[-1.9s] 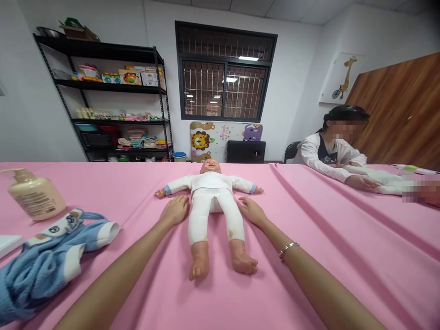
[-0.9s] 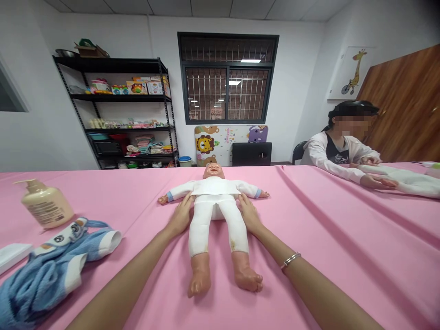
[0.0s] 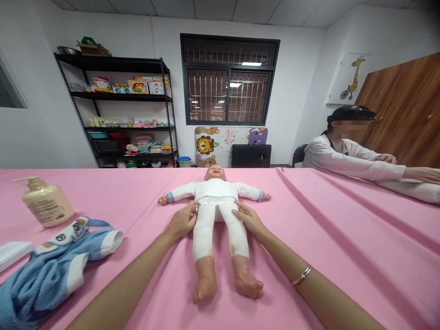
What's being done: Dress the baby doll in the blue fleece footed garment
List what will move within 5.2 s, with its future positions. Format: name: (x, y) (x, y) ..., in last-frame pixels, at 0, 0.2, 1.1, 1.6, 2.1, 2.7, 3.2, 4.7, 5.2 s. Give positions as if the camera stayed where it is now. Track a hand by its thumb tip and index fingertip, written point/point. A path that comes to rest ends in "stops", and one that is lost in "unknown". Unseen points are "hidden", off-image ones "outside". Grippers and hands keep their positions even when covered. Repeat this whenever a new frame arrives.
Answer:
left hand: (197, 214)/(201, 208) (199, 217)/(206, 204) (202, 218)/(211, 211) (212, 206)/(211, 201) (209, 215)/(209, 204) (211, 212)/(208, 207) (212, 216)/(217, 214) (206, 218)/(216, 210) (198, 211)/(204, 208)
right hand: (232, 210)/(233, 202) (233, 210)/(233, 200) (236, 209)/(234, 204) (236, 207)/(233, 204) (234, 206)/(231, 205) (232, 218)/(229, 206) (230, 217)/(225, 212) unknown

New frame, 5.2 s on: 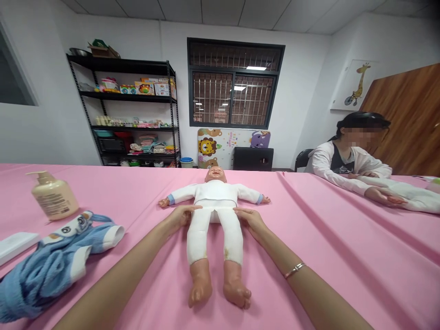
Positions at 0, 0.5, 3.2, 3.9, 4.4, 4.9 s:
blue fleece elephant overalls: (58, 260) (58, 260) (137, 288) (173, 296) (232, 308) (222, 287)
left hand: (197, 210)/(203, 208) (198, 209)/(197, 212) (135, 239)/(133, 228) unknown
right hand: (234, 211)/(232, 209) (235, 209)/(232, 211) (239, 224)/(235, 222) (234, 233)/(219, 217) (240, 287)/(207, 258) (220, 256)/(213, 237)

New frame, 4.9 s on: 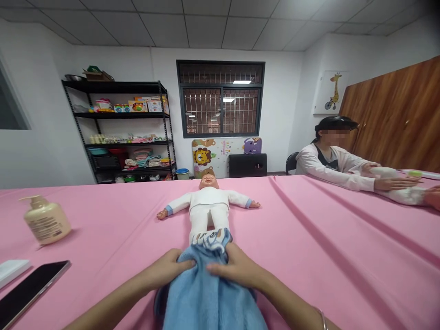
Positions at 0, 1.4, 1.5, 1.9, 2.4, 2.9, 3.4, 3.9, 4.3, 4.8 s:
blue fleece elephant overalls: (208, 291) (211, 293) (210, 293) (210, 293) (209, 297) (207, 295) (211, 272) (213, 268) (215, 263) (213, 264)
left hand: (200, 260)/(202, 268) (205, 274)/(206, 238) (206, 274)/(207, 239) (201, 260)/(200, 232) (194, 246)/(198, 233) (192, 242)/(194, 240) (192, 239)/(193, 228) (196, 230)/(200, 233) (202, 222)/(203, 226) (199, 218)/(199, 229)
right hand: (210, 264)/(204, 247) (206, 265)/(203, 242) (207, 266)/(203, 244) (214, 267)/(205, 242) (217, 266)/(205, 247) (214, 265)/(203, 239) (218, 242)/(203, 230) (215, 238)/(206, 232) (219, 240)/(210, 232) (218, 241)/(208, 228)

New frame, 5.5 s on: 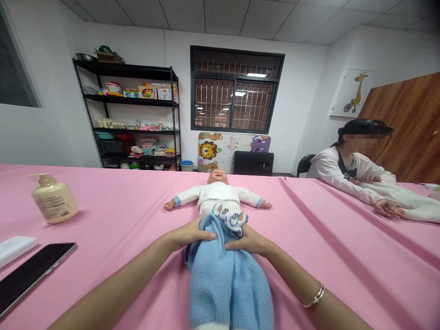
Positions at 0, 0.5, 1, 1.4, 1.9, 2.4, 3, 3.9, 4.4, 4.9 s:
blue fleece elephant overalls: (227, 270) (226, 266) (229, 272) (225, 264) (228, 259) (226, 258) (225, 258) (226, 253) (223, 252) (225, 247)
left hand: (218, 238)/(223, 219) (216, 215)/(218, 225) (223, 261)/(232, 229) (223, 224)/(223, 231) (221, 218)/(224, 213) (219, 222)/(221, 221) (213, 213)/(216, 209) (212, 238)/(222, 219) (208, 225)/(215, 218) (205, 227)/(215, 221)
right hand: (225, 249)/(219, 222) (225, 239)/(218, 222) (224, 238)/(218, 221) (226, 235)/(221, 219) (223, 236)/(220, 218) (228, 236)/(221, 221) (222, 241)/(219, 222) unknown

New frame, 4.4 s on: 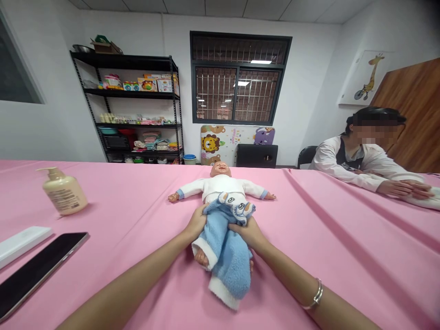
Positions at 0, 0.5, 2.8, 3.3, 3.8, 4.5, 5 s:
blue fleece elephant overalls: (227, 240) (228, 236) (221, 253) (223, 255) (224, 257) (222, 240) (228, 241)
left hand: (211, 215)/(219, 208) (209, 217)/(218, 212) (227, 239)/(234, 242) (228, 245)/(238, 247) (229, 242)/(237, 240) (219, 214)/(221, 213) (227, 241)/(231, 210)
right hand: (229, 224)/(228, 214) (236, 213)/(236, 207) (261, 197)/(249, 205) unknown

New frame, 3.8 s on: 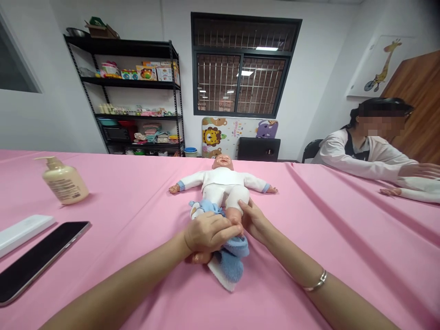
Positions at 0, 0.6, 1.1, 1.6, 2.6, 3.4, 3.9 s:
blue fleece elephant overalls: (224, 247) (222, 231) (228, 232) (227, 229) (226, 227) (224, 219) (221, 223)
left hand: (229, 234)/(238, 231) (220, 206)/(221, 205) (227, 232)/(232, 202) (221, 215)/(225, 211) (222, 213)/(226, 201) (252, 247)/(241, 235) (245, 247)/(247, 238)

